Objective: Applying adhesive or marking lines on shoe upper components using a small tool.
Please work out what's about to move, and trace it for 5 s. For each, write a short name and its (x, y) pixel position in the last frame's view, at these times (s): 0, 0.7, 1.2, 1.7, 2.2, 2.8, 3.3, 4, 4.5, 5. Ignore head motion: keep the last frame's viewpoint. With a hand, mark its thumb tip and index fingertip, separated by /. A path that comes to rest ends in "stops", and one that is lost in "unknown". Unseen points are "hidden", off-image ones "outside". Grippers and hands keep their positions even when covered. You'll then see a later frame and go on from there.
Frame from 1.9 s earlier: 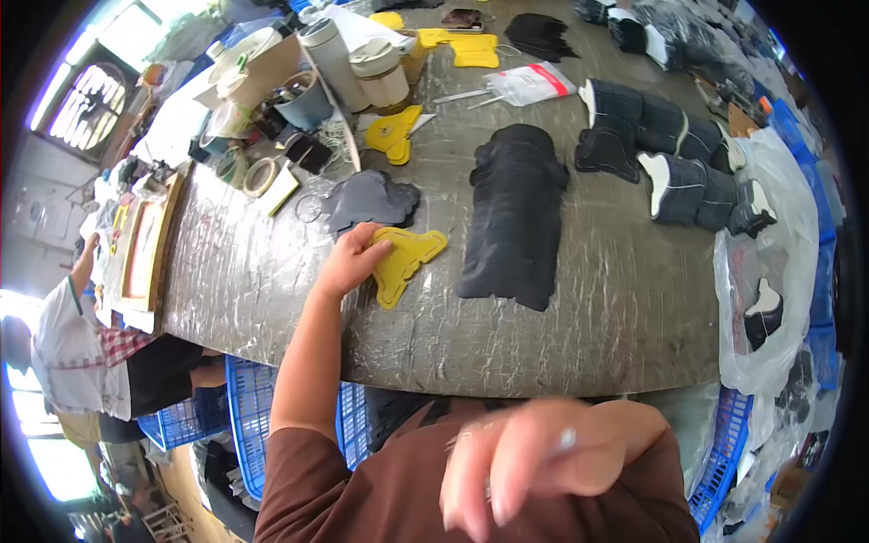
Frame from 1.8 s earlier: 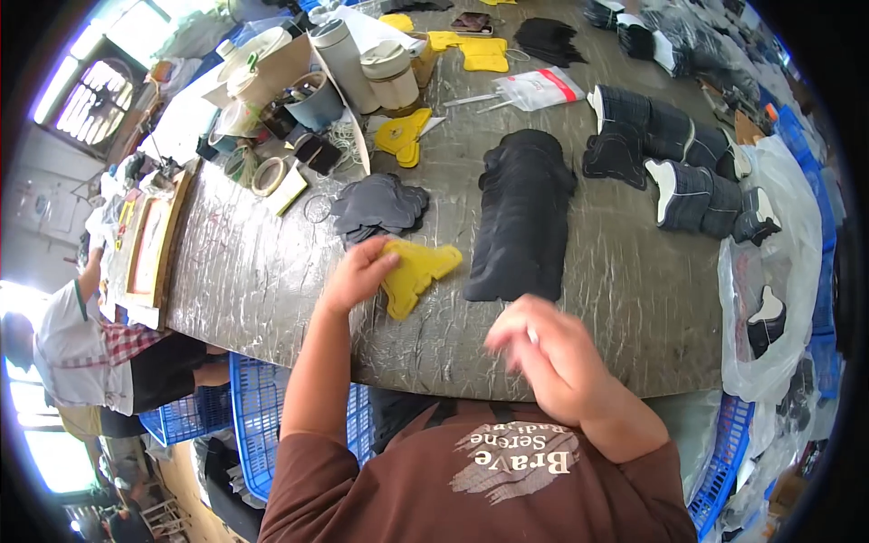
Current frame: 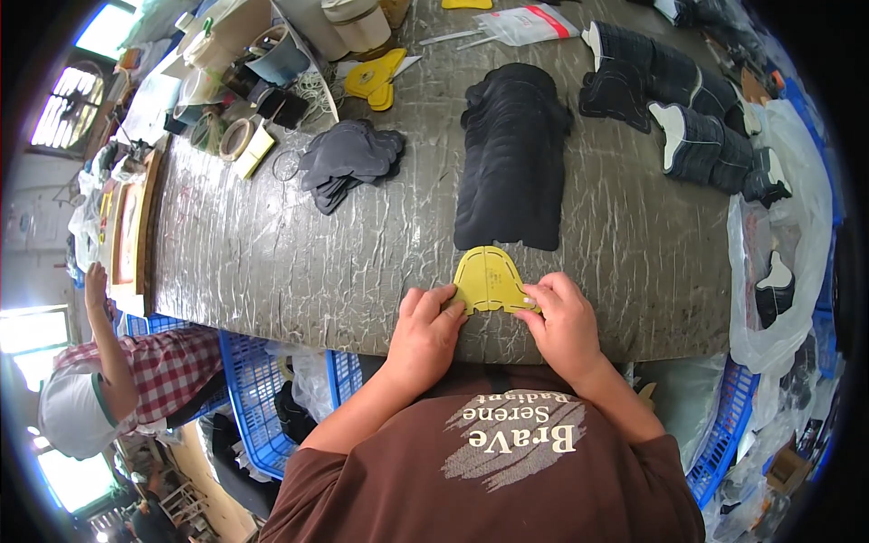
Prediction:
white marking pen: (527, 300) (530, 296) (532, 293) (473, 285) (474, 280) (489, 247) (505, 235) (512, 238) (538, 252) (557, 294)
left hand: (458, 320)/(461, 303) (461, 319)/(465, 303) (497, 348)/(491, 301) (512, 366)/(490, 314) (511, 365)/(491, 313) (511, 363)/(494, 302) unknown

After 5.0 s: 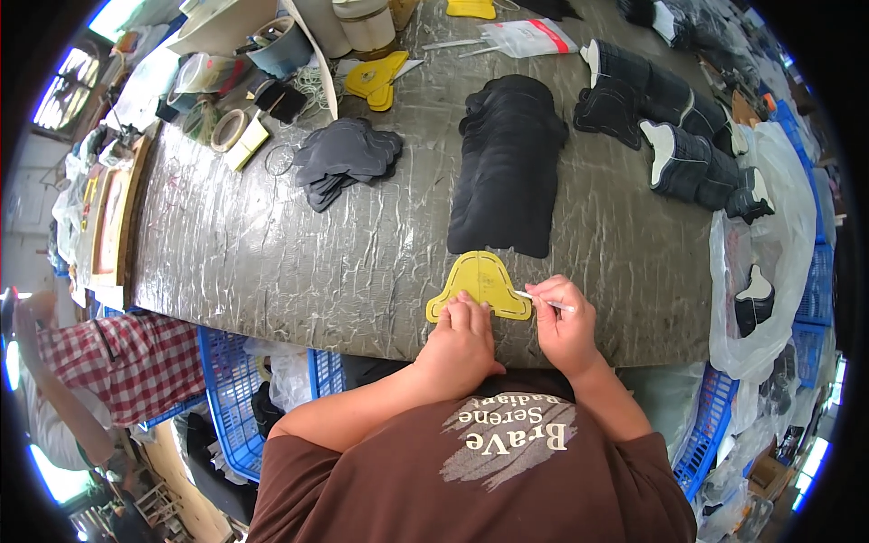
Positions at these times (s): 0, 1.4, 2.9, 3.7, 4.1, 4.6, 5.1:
white marking pen: (545, 300) (545, 325) (493, 303) (510, 302) (513, 304) (537, 312) (558, 267)
left hand: (495, 368)/(479, 307) (490, 350)/(473, 305) (464, 294)/(467, 274) (462, 295)/(466, 275) (461, 293)/(465, 273) (462, 293)/(463, 275) (456, 283)/(456, 247)
right hand: (534, 297)/(540, 297) (536, 325)/(545, 325) (480, 306)/(490, 303) (497, 301)/(508, 300) (498, 304)/(508, 304) (525, 307)/(533, 309) (551, 271)/(554, 268)

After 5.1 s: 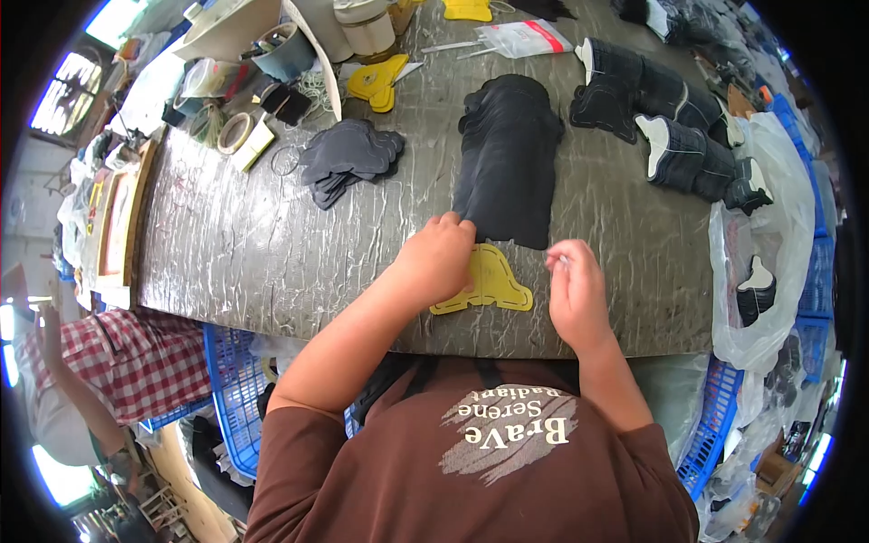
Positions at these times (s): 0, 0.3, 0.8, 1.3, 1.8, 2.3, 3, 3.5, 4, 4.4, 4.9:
yellow slotted template: (486, 280) (464, 270) (429, 253) (474, 278) (476, 276) (477, 276) (479, 277) (467, 275) stops
white marking pen: (558, 261) (535, 233) (519, 279) (512, 294) (513, 296) (515, 298) (523, 291) (473, 278) (472, 272) (475, 259) (480, 248)
black shoe upper piece: hidden (452, 306) (356, 181) stops
black shoe upper piece: (505, 216) (503, 221) (483, 285) hidden hidden hidden hidden hidden hidden hidden hidden
left hand: (459, 279)/(459, 244) (446, 274)/(438, 248) (408, 240)/(401, 235) (447, 322)/(444, 294) (446, 315)/(449, 298) (477, 334)/(485, 299) (496, 352)/(489, 300) (502, 364)/(485, 309) (501, 363)/(486, 308) (501, 360)/(485, 307) (503, 358)/(489, 297)
right hand: (552, 264)/(555, 261) (526, 255)/(536, 234) (505, 311)/(515, 283) (504, 313)/(514, 288) (507, 314)/(514, 287) (509, 313)/(514, 289) (516, 306)/(520, 287) (464, 281)/(465, 279) (463, 279)/(467, 276) (465, 266)/(471, 265) (468, 250)/(476, 247)

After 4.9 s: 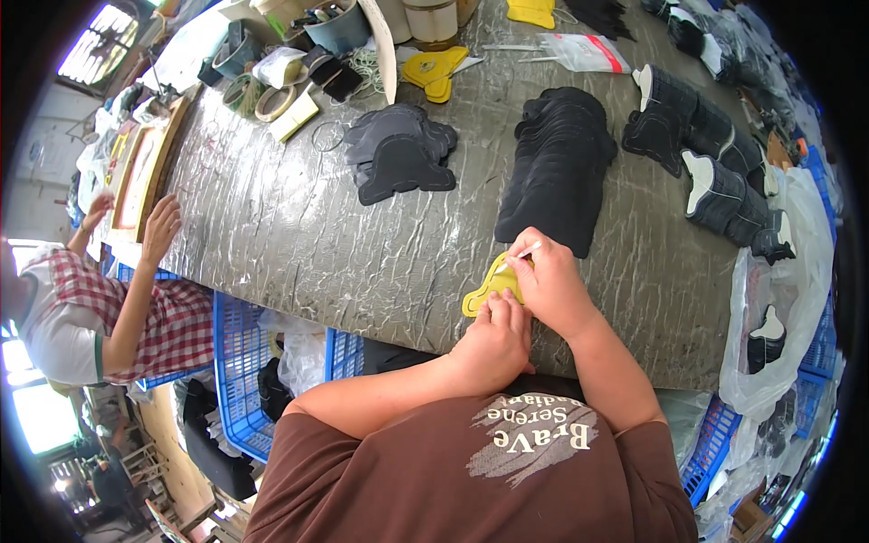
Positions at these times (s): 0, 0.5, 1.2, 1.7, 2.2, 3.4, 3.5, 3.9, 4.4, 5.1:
yellow slotted template: (501, 282) (512, 282) (513, 283) (513, 282) (514, 283) (522, 281) stops
white marking pen: (520, 257) (538, 245) (554, 251) (570, 282) (583, 318) (499, 308) (497, 308) (507, 312) (541, 303) (547, 306)
left hand: (522, 367)/(518, 306) (521, 368)/(517, 305) (523, 368)/(519, 307) (520, 369)/(518, 307) (521, 369)/(517, 309) (505, 289)/(509, 276) stops
right hand: (508, 257)/(516, 255) (528, 243)/(538, 242) (543, 249)/(549, 250) (560, 281)/(565, 282) (573, 312)/(578, 315) (492, 312)/(500, 310) (490, 311)/(499, 311) (499, 313)/(508, 310) (530, 303)/(540, 304) (541, 304)/(547, 306)

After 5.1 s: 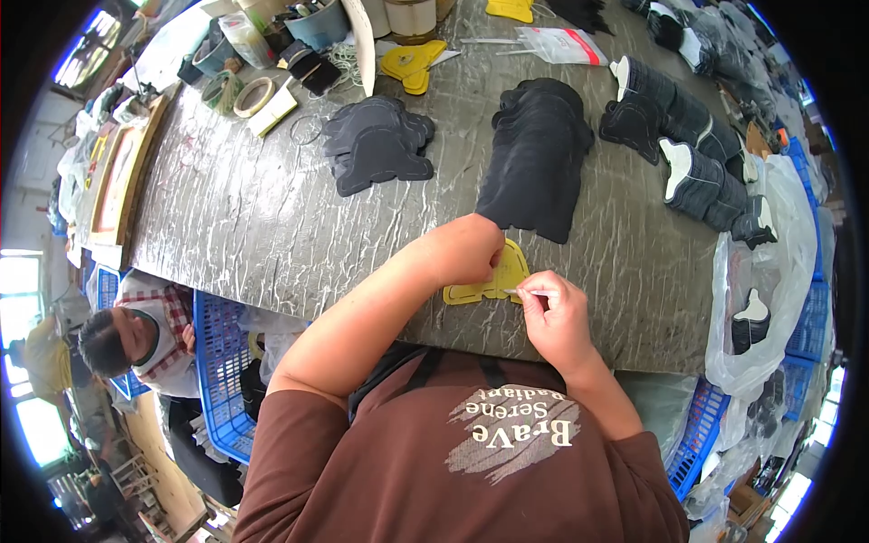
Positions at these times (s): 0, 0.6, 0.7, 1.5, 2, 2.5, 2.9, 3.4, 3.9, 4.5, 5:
yellow slotted template: (500, 274) (502, 276) (503, 277) (474, 283) (434, 216) (490, 267) (494, 261) (494, 259) (495, 258) (494, 259) (480, 258)
white marking pen: (527, 292) (571, 295) (579, 290) (557, 228) (545, 248) (529, 281) (528, 284) (528, 282) (532, 280) (543, 253) (490, 259)
black shoe upper piece: hidden hidden hidden (505, 301) (447, 233) (383, 164) stops
black shoe upper piece: (525, 206) (525, 206) (525, 206) (521, 209) (511, 233) (489, 294) hidden hidden hidden hidden hidden
left hand: (481, 276)/(485, 265) (481, 278)/(486, 258) (481, 276)/(486, 252) (448, 273)/(449, 251) (408, 206)/(397, 193) (482, 254)/(476, 229) (458, 296)/(463, 273) (456, 289)/(462, 273) (461, 291)/(471, 275) (509, 347)/(505, 283) (509, 353)/(499, 295)
right hand: (521, 290)/(527, 292) (561, 294)/(566, 293) (568, 288)/(573, 286) (542, 247)/(560, 231) (531, 273)/(548, 255) (514, 305)/(531, 280) (515, 303)/(531, 280) (513, 298)/(528, 277) (516, 295)/(530, 274) (538, 244)/(538, 253) (481, 260)/(483, 259)

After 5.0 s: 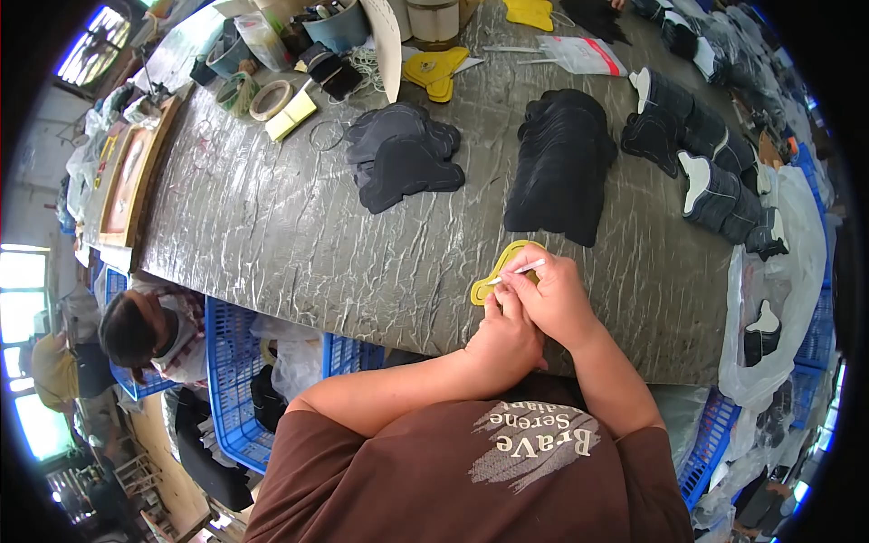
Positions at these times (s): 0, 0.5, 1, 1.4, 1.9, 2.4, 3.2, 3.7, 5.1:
yellow slotted template: (502, 270) (510, 273) (517, 273) stops
white marking pen: (516, 273) (531, 249) (549, 236) (555, 239) (575, 254) (581, 297) (590, 313) (583, 324) (545, 295)
right hand: (507, 273)/(509, 272) (521, 249)/(529, 249) (536, 235)/(545, 236) (545, 237)/(552, 239) (562, 251)/(567, 254) (570, 292)/(576, 294) (578, 308)/(585, 312) (572, 319)/(581, 322) (530, 295)/(541, 297)

